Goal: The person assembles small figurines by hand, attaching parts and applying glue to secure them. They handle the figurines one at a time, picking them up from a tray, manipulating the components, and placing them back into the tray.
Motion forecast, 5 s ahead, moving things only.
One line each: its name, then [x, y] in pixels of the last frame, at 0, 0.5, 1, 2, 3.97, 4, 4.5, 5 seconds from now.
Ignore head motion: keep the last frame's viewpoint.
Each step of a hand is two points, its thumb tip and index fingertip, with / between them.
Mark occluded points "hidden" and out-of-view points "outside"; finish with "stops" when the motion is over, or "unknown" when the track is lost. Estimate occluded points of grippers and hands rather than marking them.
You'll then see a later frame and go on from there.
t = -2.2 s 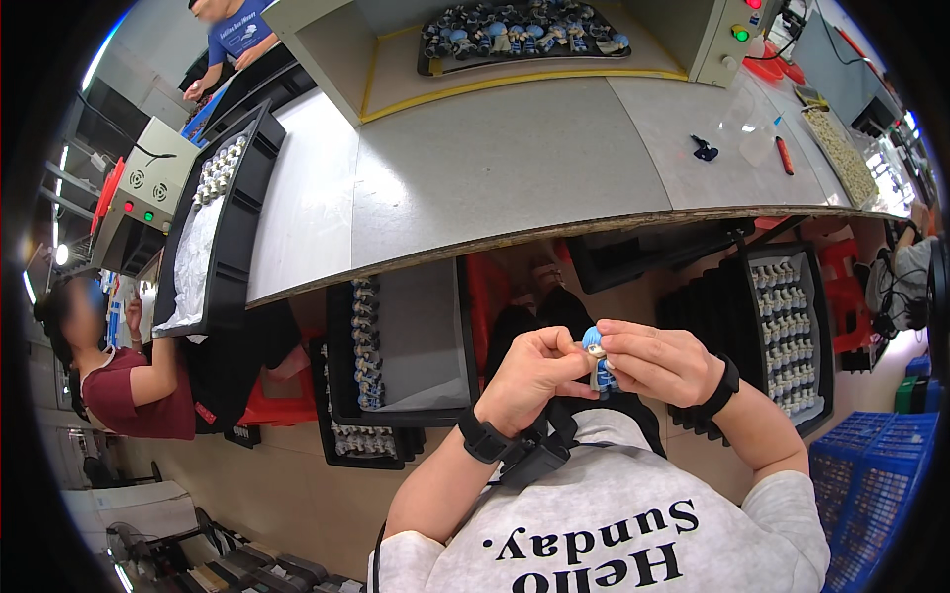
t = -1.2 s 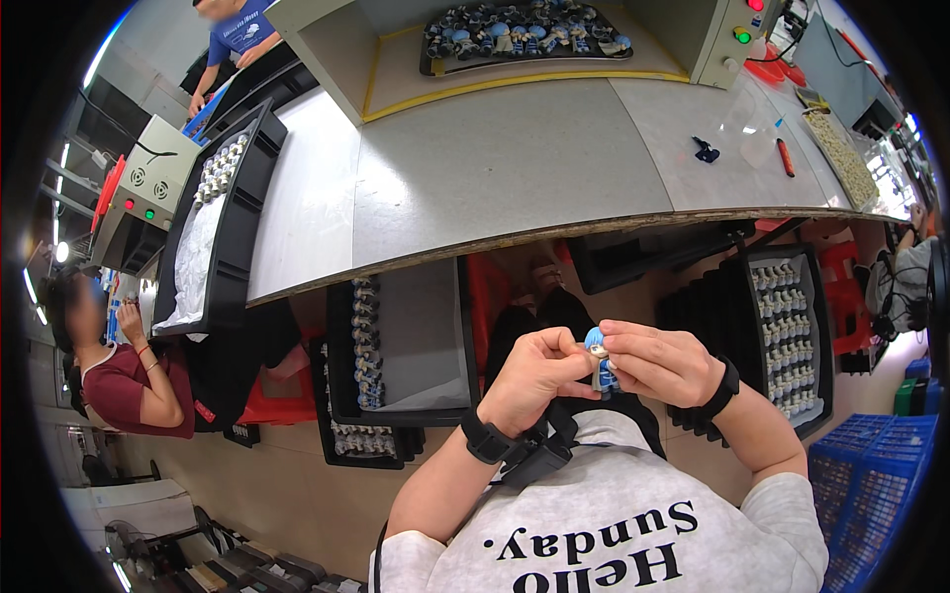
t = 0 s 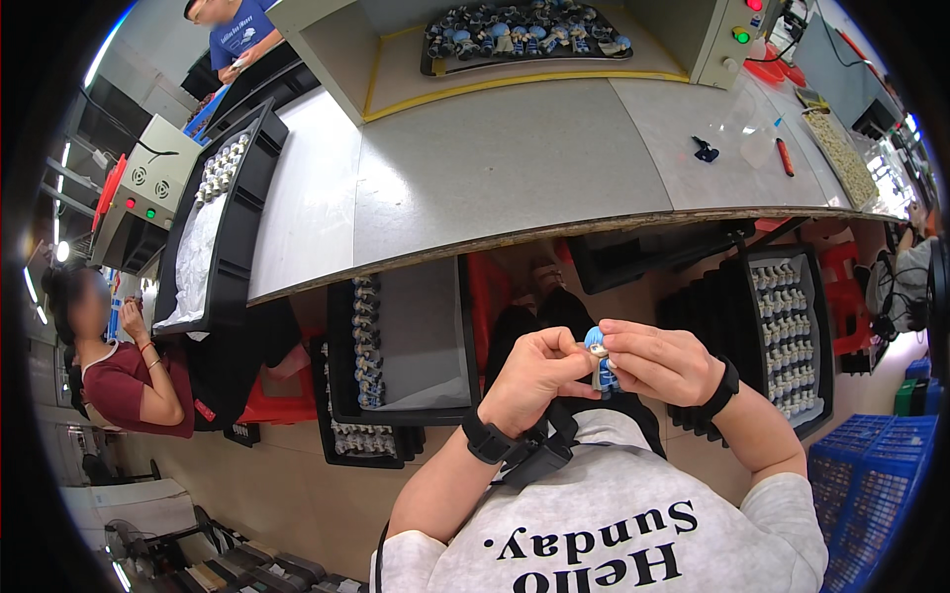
blue-haired figurine: [600, 360] [600, 361] [593, 359] [542, 310] [414, 312] stops
left hand: [590, 354]/[576, 359] [591, 356]/[576, 361] [582, 353]/[569, 360] [525, 319]/[520, 326] [430, 319]/[409, 325] stops

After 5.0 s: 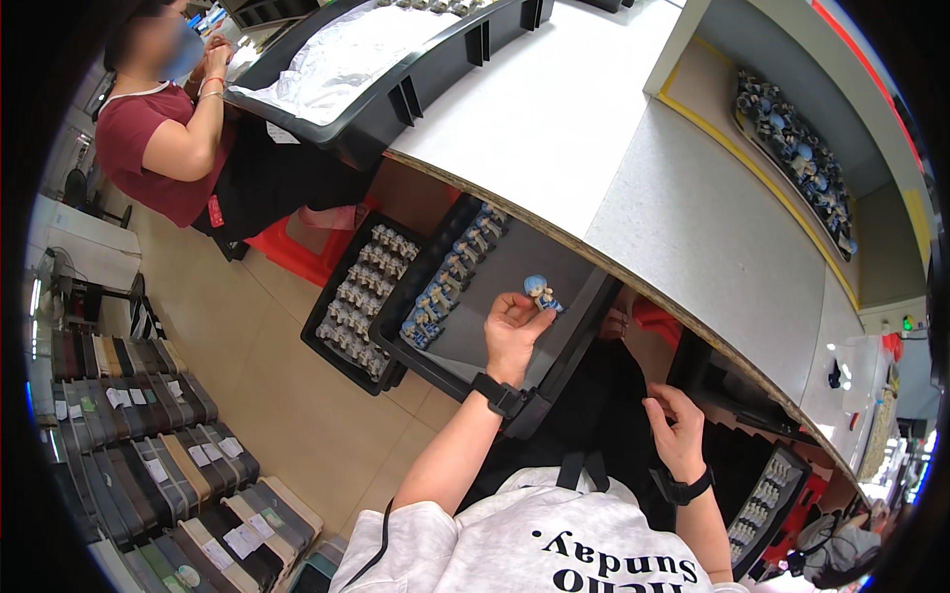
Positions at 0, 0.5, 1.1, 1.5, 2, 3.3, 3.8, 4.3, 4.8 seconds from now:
blue-haired figurine: [542, 294] [542, 287] [643, 363] [633, 369] hidden hidden hidden hidden hidden
blue-haired figurine: hidden hidden hidden hidden hidden hidden hidden [817, 170] [724, 379]
left hand: [551, 312]/[528, 300] [557, 306]/[534, 290] [641, 392]/[624, 345] [635, 402]/[620, 351] [591, 270]/[583, 254] [580, 304]/[567, 291] [689, 407]/[671, 405] [701, 361]/[697, 371] [712, 392]/[726, 334]
right hand: [648, 402]/[652, 387] [650, 396]/[653, 383] [648, 402]/[659, 380] [635, 413]/[646, 390] [659, 397]/[663, 380] [827, 219]/[825, 209] [792, 149]/[788, 127] [827, 195]/[826, 183] [732, 413]/[734, 398]

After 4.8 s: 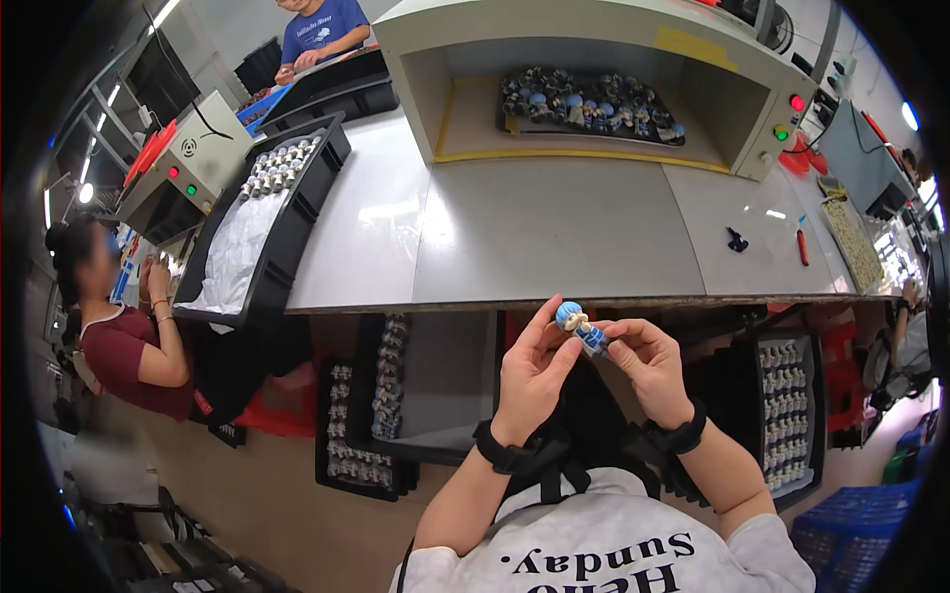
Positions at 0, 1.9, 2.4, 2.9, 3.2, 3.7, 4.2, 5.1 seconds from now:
blue-haired figurine: [580, 326] [608, 371] [610, 382] [615, 382] [601, 384] [602, 364] [602, 371] [599, 379]
clear glue bottle with blue nozzle: [781, 239] [781, 239] [781, 239] [781, 239] [781, 239] [787, 239] [694, 338] [658, 370]
left hand: [575, 342]/[560, 293] [600, 381]/[596, 358] [600, 388]/[596, 377] [600, 386]/[600, 383] [587, 385]/[589, 381] [587, 366]/[588, 362] [585, 372]/[588, 369] [584, 383]/[586, 379]
right hand: [610, 346]/[603, 334] [616, 382]/[620, 370] [616, 393]/[626, 384] [623, 397]/[633, 383] [738, 299]/[761, 290] [774, 236]/[784, 243] [683, 357]/[683, 320] [659, 387]/[647, 363]

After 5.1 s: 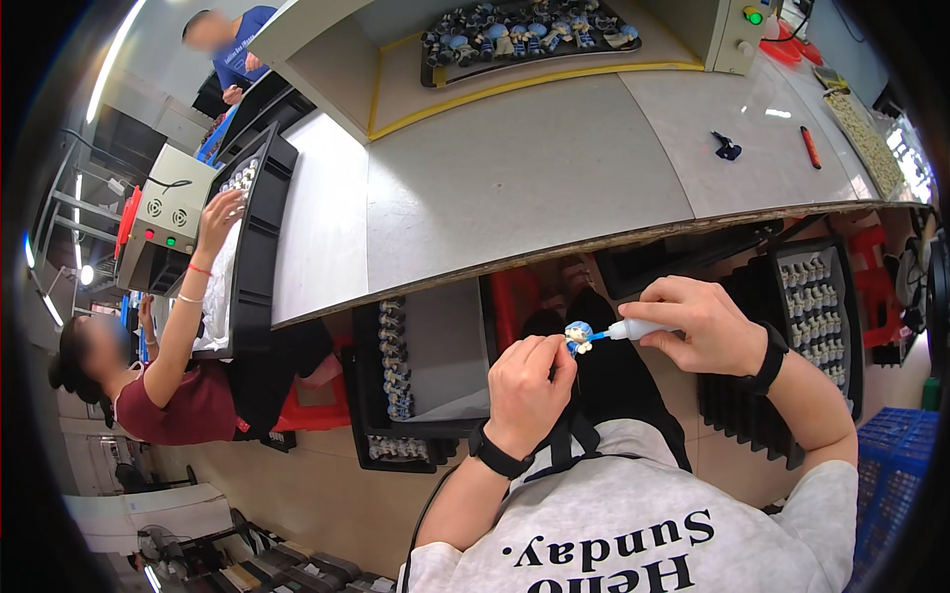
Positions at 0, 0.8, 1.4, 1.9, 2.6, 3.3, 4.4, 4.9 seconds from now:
blue-haired figurine: [577, 338] [579, 340] [582, 341] [575, 341] [581, 329] [594, 339] [596, 362] [598, 374]
clear glue bottle with blue nozzle: [635, 328] [635, 334] [638, 339] [634, 332] [784, 144] stops
left hand: [561, 346]/[562, 341] [563, 347]/[565, 345] [567, 350]/[568, 345] [558, 345]/[560, 342] [560, 336]/[562, 328] [580, 352]/[581, 340] [584, 374]/[586, 354] [589, 387]/[590, 363]
right hand: [651, 338]/[629, 314] [652, 343]/[630, 318] [658, 348]/[631, 325] [658, 341]/[641, 313] [775, 136]/[793, 128] [606, 365]/[609, 342] [612, 371]/[609, 347] [619, 383]/[607, 359]

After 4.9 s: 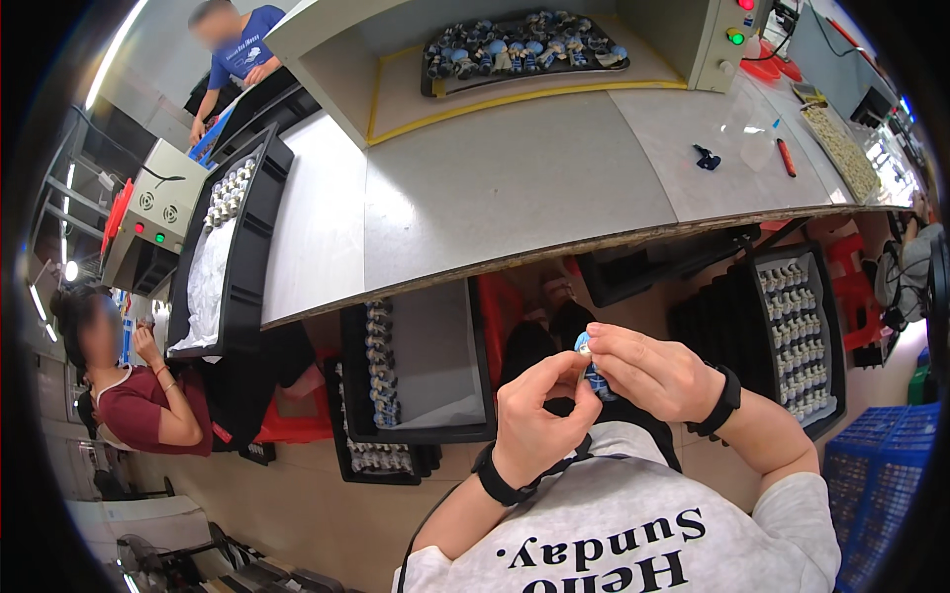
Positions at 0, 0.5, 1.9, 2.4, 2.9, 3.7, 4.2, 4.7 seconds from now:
blue-haired figurine: [592, 365] [598, 369] [598, 389] [599, 389] stops
left hand: [584, 379]/[585, 355] [591, 385]/[589, 365] [584, 407]/[594, 387] [586, 407]/[594, 387] [586, 406]/[594, 386] [592, 404]/[600, 384] stops
right hand: [613, 373]/[602, 348] [620, 374]/[610, 354] [618, 395]/[611, 375] stops

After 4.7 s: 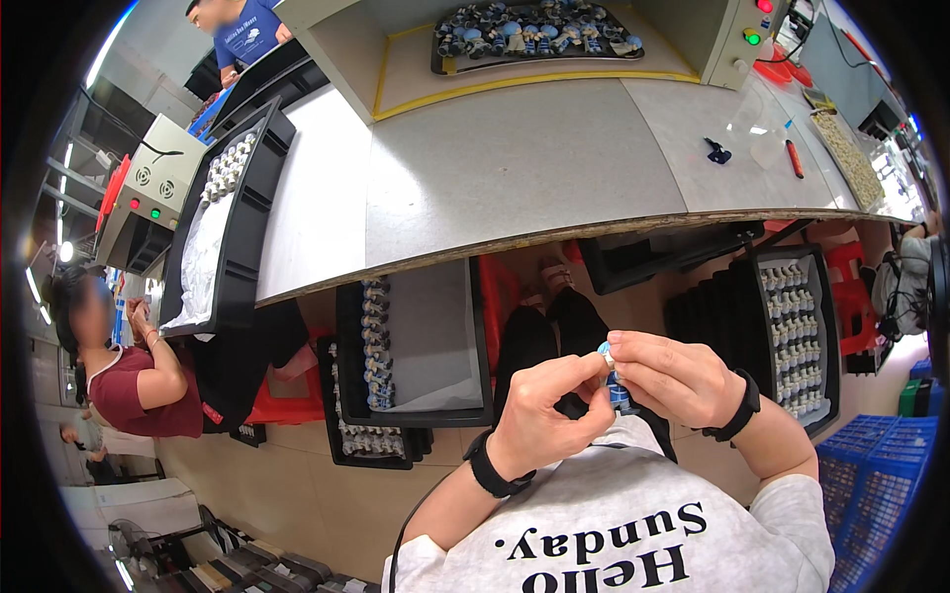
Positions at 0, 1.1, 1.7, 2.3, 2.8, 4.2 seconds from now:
blue-haired figurine: [613, 374] [614, 374] [612, 374] [613, 373] [613, 373] [579, 378]
left hand: [596, 391]/[608, 368] [598, 391]/[609, 368] [598, 390]/[607, 367] [597, 389]/[606, 368] [597, 387]/[606, 367] [554, 364]/[553, 334]
right hand: [628, 379]/[626, 361] [626, 373]/[626, 357] [624, 374]/[624, 357] [625, 376]/[625, 357] [624, 376]/[627, 359] [600, 383]/[608, 372]

